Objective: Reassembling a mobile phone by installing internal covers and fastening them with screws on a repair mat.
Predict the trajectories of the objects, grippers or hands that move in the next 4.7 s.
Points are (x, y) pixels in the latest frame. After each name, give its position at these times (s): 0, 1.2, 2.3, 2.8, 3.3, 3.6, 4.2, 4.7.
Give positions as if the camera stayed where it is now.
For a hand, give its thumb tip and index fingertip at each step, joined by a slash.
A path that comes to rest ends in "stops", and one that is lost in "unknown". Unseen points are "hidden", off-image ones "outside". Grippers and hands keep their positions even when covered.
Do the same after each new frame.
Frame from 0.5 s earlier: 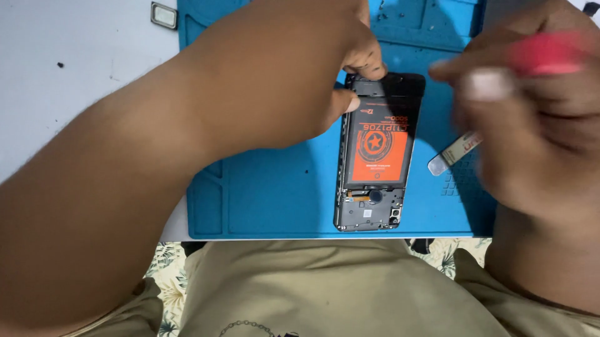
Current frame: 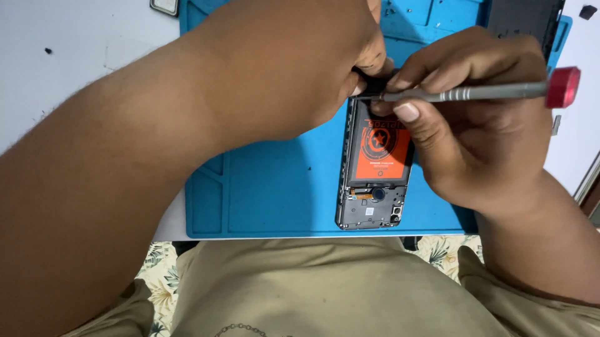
silver precision screwdriver with red cap: (473, 93) (458, 122) (444, 147) (430, 159) (545, 104) (440, 120) (438, 128) (457, 121)
left hand: (351, 70)/(344, 93) (346, 97)/(321, 91) (347, 98)/(355, 79) (347, 102)/(361, 77) (352, 118)/(372, 61) (351, 116)/(378, 58) (373, 60)/(359, 85) (359, 70)/(358, 109)
right hand: (399, 98)/(434, 84) (383, 118)/(405, 124) (376, 149)/(391, 150) (368, 172)/(375, 169) (449, 128)/(441, 116) (438, 116)/(412, 87) (448, 133)/(417, 81) (458, 131)/(427, 81)

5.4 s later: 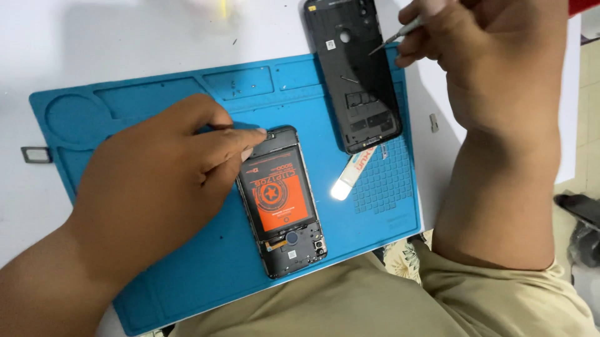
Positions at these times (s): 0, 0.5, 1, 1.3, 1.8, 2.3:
silver precision screwdriver with red cap: (417, 22) (401, 26) (398, 31) (373, 53) (327, 77) (320, 78)
left hand: (236, 151)/(255, 139) (237, 151)/(256, 134) (238, 150)/(258, 136) (238, 152)/(259, 139) (240, 151)/(257, 142) (243, 150)/(246, 160)
right hand: outside/(426, 7) (397, 11)/(393, 13) (399, 5)/outside (346, 55)/outside (293, 88)/(349, 8) (284, 83)/(345, 8)

